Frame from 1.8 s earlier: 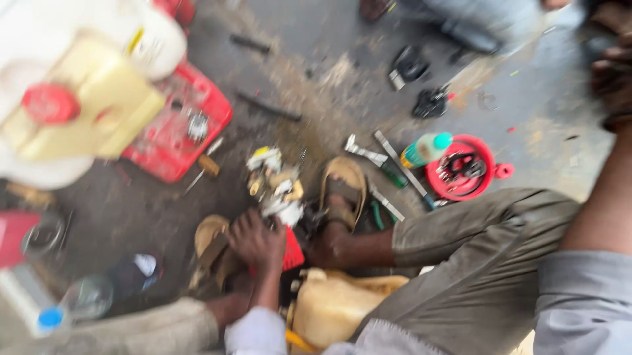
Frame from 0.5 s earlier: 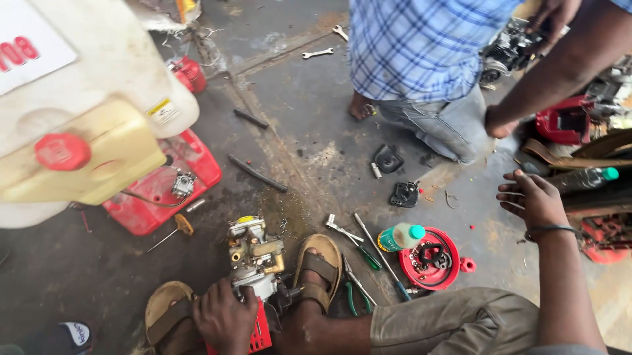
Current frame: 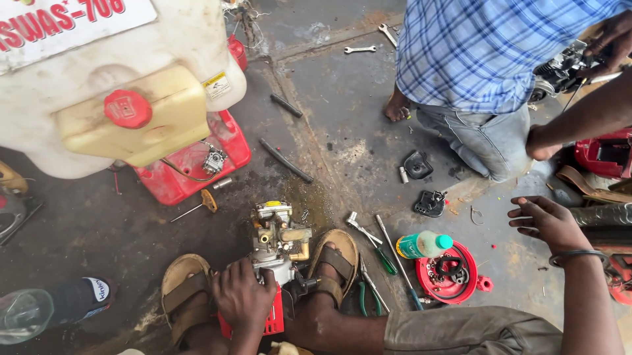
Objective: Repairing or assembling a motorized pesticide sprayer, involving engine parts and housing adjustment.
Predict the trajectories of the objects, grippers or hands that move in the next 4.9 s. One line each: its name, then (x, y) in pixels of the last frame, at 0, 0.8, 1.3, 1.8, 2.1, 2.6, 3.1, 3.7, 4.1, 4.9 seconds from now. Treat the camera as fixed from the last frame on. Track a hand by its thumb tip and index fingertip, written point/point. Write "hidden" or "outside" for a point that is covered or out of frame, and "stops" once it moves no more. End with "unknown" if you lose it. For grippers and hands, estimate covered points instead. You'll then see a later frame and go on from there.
left hand: (264, 268)/(248, 268) (262, 270)/(246, 269) (266, 272)/(246, 267) (266, 271)/(246, 267) (265, 271)/(247, 267) (269, 272)/(248, 259) (267, 269)/(248, 257) (271, 269)/(253, 255) (269, 271)/(253, 256) (265, 271)/(248, 258)
right hand: (524, 202)/(515, 204) (517, 203)/(509, 205) (514, 207)/(506, 208) (511, 208)/(502, 206) (508, 208)/(500, 207) (505, 212)/(497, 210) (497, 212)/(491, 211) (499, 213)/(496, 210) (491, 211)/(490, 211) (487, 213)/(486, 211)

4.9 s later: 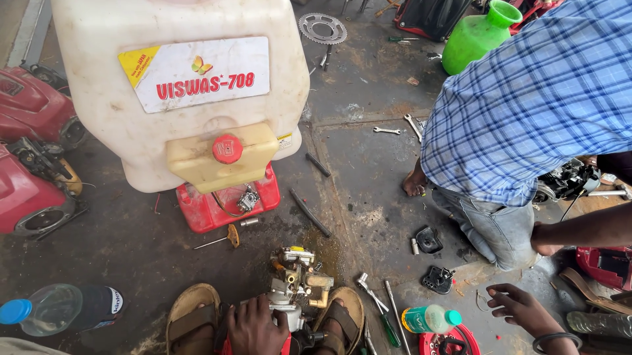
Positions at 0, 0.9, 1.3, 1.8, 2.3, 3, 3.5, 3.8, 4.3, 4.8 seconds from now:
small engine with red cover and brass pump: (287, 308) (284, 309) (281, 310) (281, 309) (282, 309) (282, 308) (281, 307) (281, 305) (283, 304) (269, 293)
left hand: (276, 311)/(262, 296) (280, 309)/(261, 296) (276, 310)/(260, 297) (275, 310)/(261, 299) (278, 311)/(261, 299) (279, 312)/(261, 298) (277, 311)/(260, 297) (276, 308)/(260, 296) (277, 306)/(261, 295) (262, 291)/(250, 292)
right hand: (493, 293)/(493, 292) (498, 291)/(490, 286) (492, 285)/(486, 283) (491, 286)/(484, 281) (490, 287)/(483, 283) (487, 289)/(483, 287) (486, 291)/(480, 288) (486, 288)/(480, 286) (488, 282)/(487, 283) (492, 308)/(501, 322)

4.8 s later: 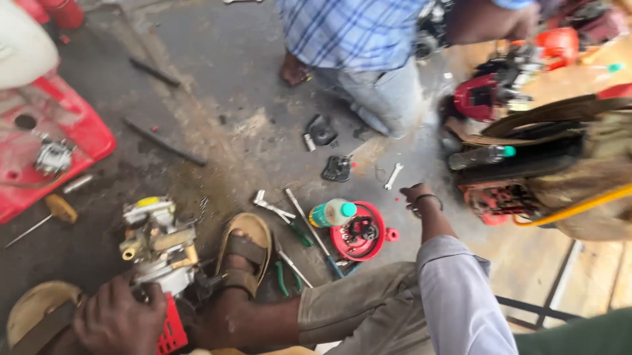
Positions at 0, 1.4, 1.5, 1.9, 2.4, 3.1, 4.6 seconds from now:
small engine with red cover and brass pump: (158, 276) (159, 300) (159, 298) (155, 297) (160, 295) (152, 297) (149, 296)
small silver open-end wrench: (393, 176) (237, 279) (218, 291) (202, 271) hidden hidden hidden
left hand: (147, 278)/(130, 286) (158, 308)/(127, 301) (159, 308)/(128, 302) (168, 305)/(132, 302) (168, 305)/(133, 301) (155, 308)/(127, 303) (157, 313)/(130, 307)
right hand: (401, 190)/(409, 199) (236, 318)/(222, 305) (248, 290)/(229, 281) (230, 267)/(218, 259) (212, 262)/(206, 261) (196, 304)/(178, 278) (186, 309)/(183, 283)

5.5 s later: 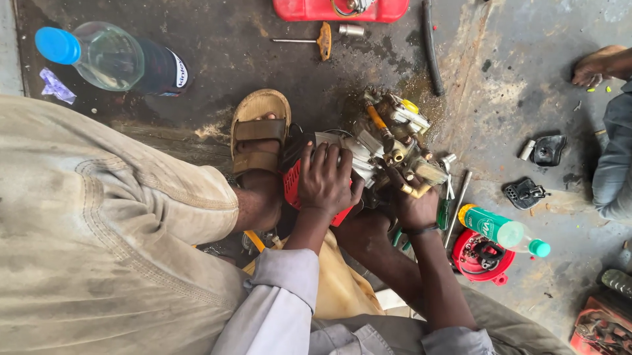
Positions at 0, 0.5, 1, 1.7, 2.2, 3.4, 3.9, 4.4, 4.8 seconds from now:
small engine with red cover and brass pump: (360, 158) (359, 157) (359, 158) (360, 170) (366, 170) (364, 173) (362, 165) (365, 157) (364, 156)
left hand: (359, 177)/(344, 152) (358, 177)/(344, 152) (358, 175)/(343, 151) (355, 175)/(348, 152) (354, 183)/(348, 165) (355, 187)/(347, 164) (350, 181)/(347, 159) (358, 172)/(349, 144) (359, 172)/(349, 147)
right hand: (392, 189)/(390, 167) (393, 184)/(385, 162) (379, 186)/(377, 159) (370, 193)/(381, 171) (369, 193)/(385, 172) (383, 189)/(381, 178) (363, 185)/(364, 185) (393, 182)/(391, 167) (394, 172)/(392, 164)

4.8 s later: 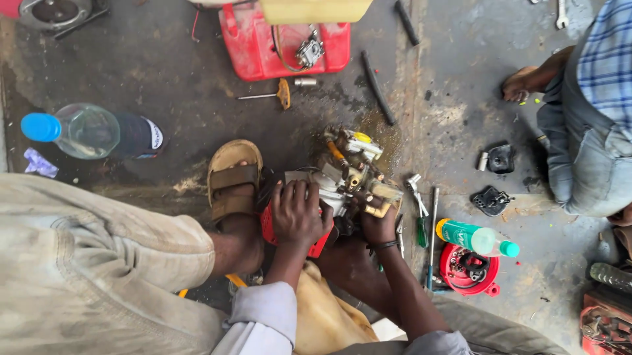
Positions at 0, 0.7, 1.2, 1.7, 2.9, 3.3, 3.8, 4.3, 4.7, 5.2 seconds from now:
right hand: (360, 202)/(357, 195) (357, 199)/(352, 196) (357, 195)/(353, 193) (348, 199)/(346, 190) (330, 215)/(342, 189) (357, 211)/(357, 206) (354, 206)/(359, 200) (357, 203)/(362, 194) (351, 205)/(355, 190) (348, 235)/(355, 199)

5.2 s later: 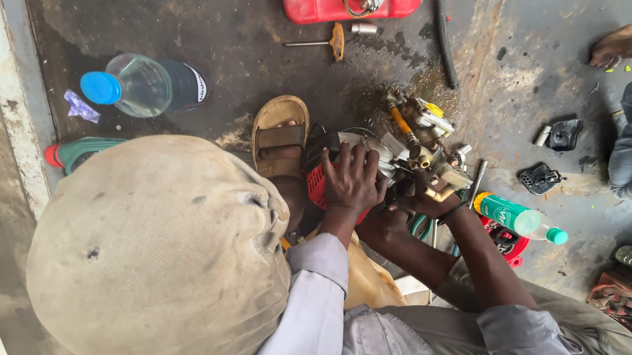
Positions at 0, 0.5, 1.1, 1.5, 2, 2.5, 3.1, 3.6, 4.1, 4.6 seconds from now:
small engine with red cover and brass pump: (385, 155) (382, 153) (377, 170) (376, 154) (401, 159) (374, 175) (382, 155) (393, 173) stops
small silver open-end wrench: hidden hidden (456, 172) (462, 183) (471, 197) stops
white sprayer tank with yellow fuel tank and red base: (351, 10) (351, 10) (351, 10) (351, 10) (351, 10) (351, 10) (351, 10) (351, 10) outside outside
left hand: (381, 177)/(369, 152) (377, 173)/(367, 153) (341, 135)/(323, 120) (325, 114)/(330, 114) (330, 103)/(331, 111) (318, 182)/(313, 180) (385, 217)/(363, 190) (256, 73)/(210, 72) (255, 22)/(259, 5) outside
right hand: (393, 205)/(405, 168) (390, 200)/(405, 166) (447, 167)/(458, 162) (415, 164)/(440, 138) (467, 165)/(515, 155) (429, 128)/(442, 119) (418, 110)/(430, 98) (579, 84)/(590, 45) outside outside

